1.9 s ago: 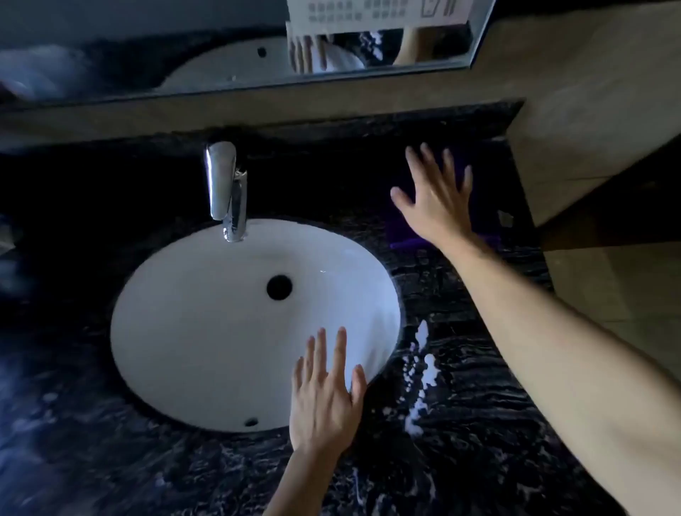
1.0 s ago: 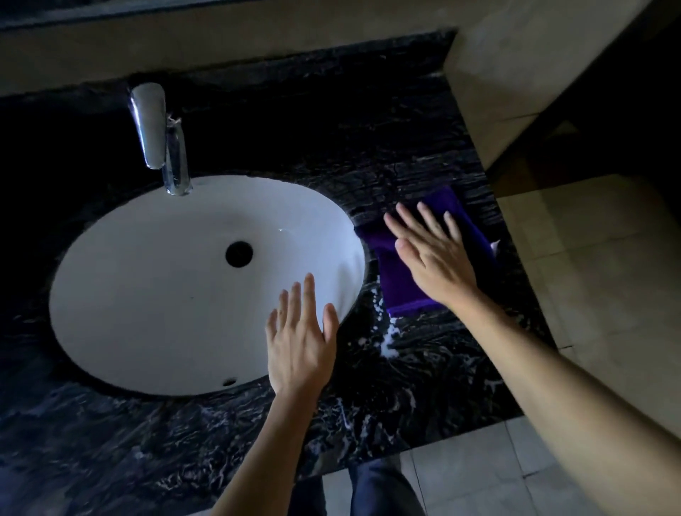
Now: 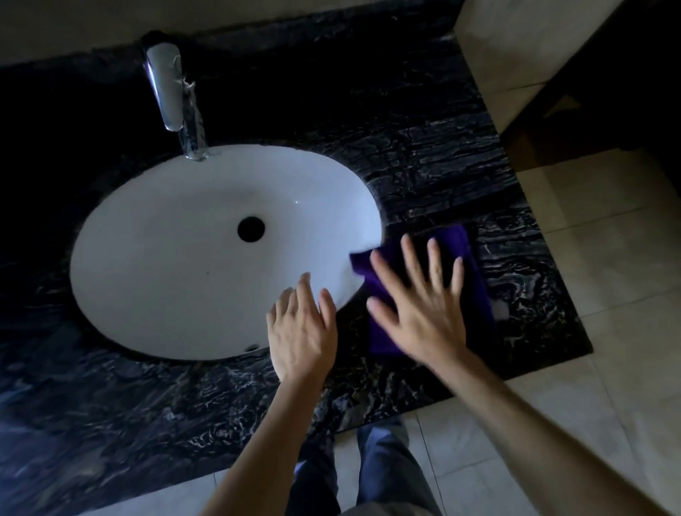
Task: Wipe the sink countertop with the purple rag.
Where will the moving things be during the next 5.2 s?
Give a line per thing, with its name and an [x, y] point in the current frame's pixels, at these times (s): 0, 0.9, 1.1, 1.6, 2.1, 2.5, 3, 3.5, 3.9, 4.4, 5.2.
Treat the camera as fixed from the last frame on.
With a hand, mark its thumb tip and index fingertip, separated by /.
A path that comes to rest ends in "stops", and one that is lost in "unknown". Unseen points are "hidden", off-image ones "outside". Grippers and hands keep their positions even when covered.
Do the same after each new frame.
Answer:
purple rag: [424, 293] [401, 360] [436, 284] [411, 346] [422, 298] [426, 319] [368, 372] [383, 342] [378, 309] [242, 412] [186, 423]
left hand: [325, 291]/[308, 278] [326, 295]/[319, 289] [332, 296]/[325, 302] [338, 293]/[329, 318] [335, 297]/[325, 321] [289, 347]/[281, 351] [282, 349]/[277, 360] [279, 347]/[276, 361] [213, 373]/[206, 352] [155, 386]/[152, 351] [118, 395]/[114, 354]
right hand: [373, 301]/[380, 254] [343, 367]/[352, 320] [390, 280]/[395, 241] [352, 356]/[355, 311] [373, 298]/[381, 257] [381, 308]/[387, 268] [318, 384]/[317, 341] [336, 340]/[344, 298] [336, 306]/[343, 272] [187, 426]/[185, 380] [128, 437]/[135, 388]

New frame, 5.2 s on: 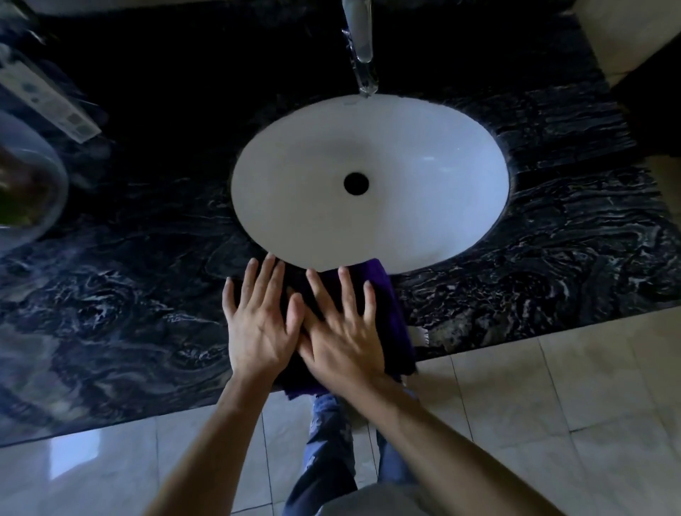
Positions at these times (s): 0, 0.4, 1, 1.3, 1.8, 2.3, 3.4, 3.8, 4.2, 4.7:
purple rag: [343, 328] [489, 293] [503, 282] [363, 330] [494, 256] [388, 323] [217, 272] [154, 344] [174, 268] [130, 306]
left hand: [295, 292]/[278, 263] [304, 295]/[286, 263] [297, 293]/[278, 264] [298, 291]/[279, 261] [297, 292]/[278, 264] [294, 293]/[278, 263] [99, 350]/[65, 335] [42, 364]/[19, 346] [36, 366]/[10, 355] [20, 370]/[5, 355]
right hand: [295, 333]/[296, 294] [445, 276]/[459, 249] [461, 268]/[470, 239] [318, 333]/[322, 292] [459, 240]/[462, 217] [351, 334]/[348, 298] [181, 303]/[164, 262] [124, 398]/[92, 373] [145, 293]/[127, 261] [109, 352]/[69, 332]

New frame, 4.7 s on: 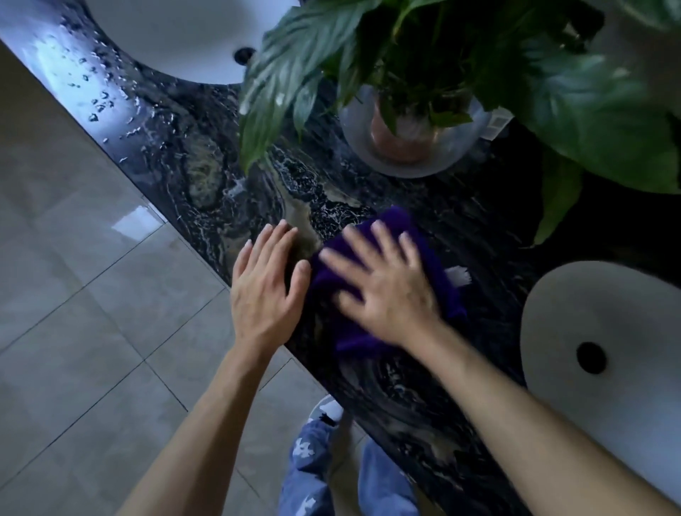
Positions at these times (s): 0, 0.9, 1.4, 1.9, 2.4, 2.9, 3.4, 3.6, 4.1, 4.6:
purple rag: [385, 284] [487, 284] [469, 271] [486, 250] [507, 262] [550, 208] [527, 193] [476, 207] [645, 231] [584, 207]
left hand: [299, 256]/[290, 227] [306, 256]/[292, 233] [310, 262]/[289, 235] [455, 250]/[446, 221] [501, 244]/[478, 198] [502, 236]/[476, 195] [500, 242]/[481, 200] [502, 243]/[488, 197] [499, 241]/[487, 201] [578, 195]/[556, 160]
right hand: [339, 297]/[330, 253] [452, 269]/[463, 233] [433, 255]/[435, 220] [444, 245]/[435, 211] [474, 274]/[472, 232] [512, 185]/[521, 157] [502, 185]/[494, 156] [449, 223]/[428, 194] [607, 206]/[603, 181] [546, 186]/[556, 151]

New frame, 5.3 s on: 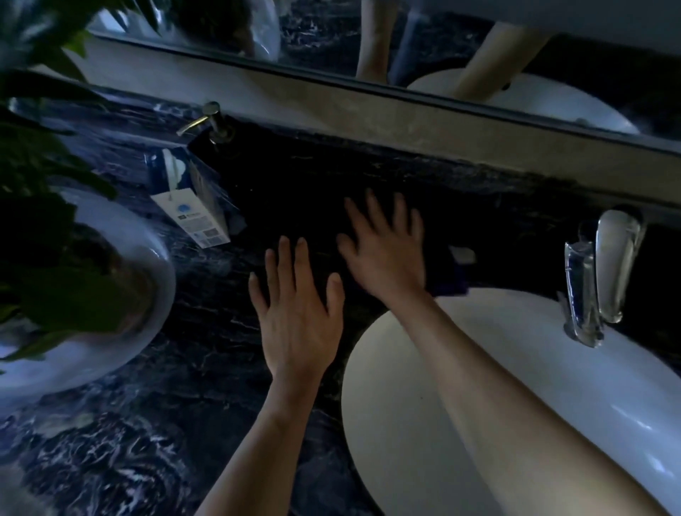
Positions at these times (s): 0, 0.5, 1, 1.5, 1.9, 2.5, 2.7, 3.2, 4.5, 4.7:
purple rag: [402, 247] [480, 263] [410, 248] [364, 238] [476, 264] [325, 327] [287, 456] outside outside outside
left hand: [328, 271]/[295, 241] [330, 270]/[295, 241] [324, 273]/[291, 245] [332, 272]/[292, 245] [325, 269]/[295, 249] [260, 308]/[256, 285] [240, 400]/[236, 366] outside outside outside
right hand: [341, 234]/[350, 197] [446, 242]/[452, 213] [366, 240]/[362, 208] [315, 233]/[309, 199] [436, 245]/[437, 213] [267, 344]/[258, 289] [224, 487]/[228, 407] outside outside outside

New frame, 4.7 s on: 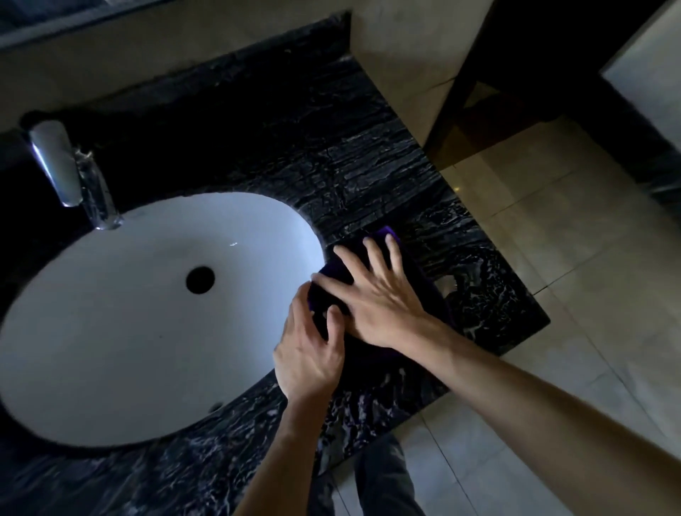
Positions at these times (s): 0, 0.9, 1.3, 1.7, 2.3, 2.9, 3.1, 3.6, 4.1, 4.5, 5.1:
purple rag: [378, 303] [387, 357] [481, 296] [406, 369] [449, 248] [357, 210] [365, 247] [365, 190] [441, 297] [430, 213] [471, 278]
left hand: [331, 306]/[314, 280] [333, 300]/[316, 278] [350, 285]/[323, 273] [349, 283]/[328, 273] [349, 283]/[329, 273] [342, 284]/[329, 274] [333, 283]/[308, 270] [340, 285]/[317, 268] [343, 230]/[317, 232] [344, 230]/[316, 234] [347, 226]/[316, 232]
right hand: [333, 305]/[320, 272] [337, 355]/[343, 312] [447, 275]/[454, 244] [359, 360]/[376, 319] [405, 228]/[417, 197] [319, 208]/[318, 176] [324, 257]/[319, 224] [326, 186]/[327, 157] [392, 294]/[391, 256] [391, 206]/[398, 176] [426, 256]/[440, 229]

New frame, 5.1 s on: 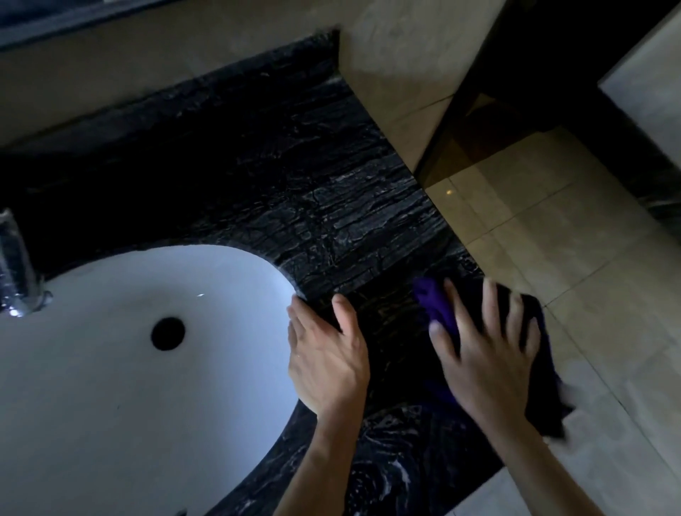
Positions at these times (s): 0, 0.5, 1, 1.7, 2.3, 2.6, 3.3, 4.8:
purple rag: [487, 356] [354, 282] [313, 194] [308, 240] [341, 237] [266, 208] [252, 214] [304, 161]
left hand: [339, 297]/[302, 293] [325, 300]/[323, 313] [337, 301]/[295, 281] [324, 295]/[268, 282] [295, 250]/[258, 251] [290, 242]/[233, 236] outside outside
right hand: [433, 327]/[448, 290] [323, 311]/[299, 276] [270, 208]/[265, 172] [270, 275]/[244, 244] [299, 266]/[287, 226] [216, 238]/[192, 202] [198, 224]/[202, 183] [266, 156]/[284, 133]

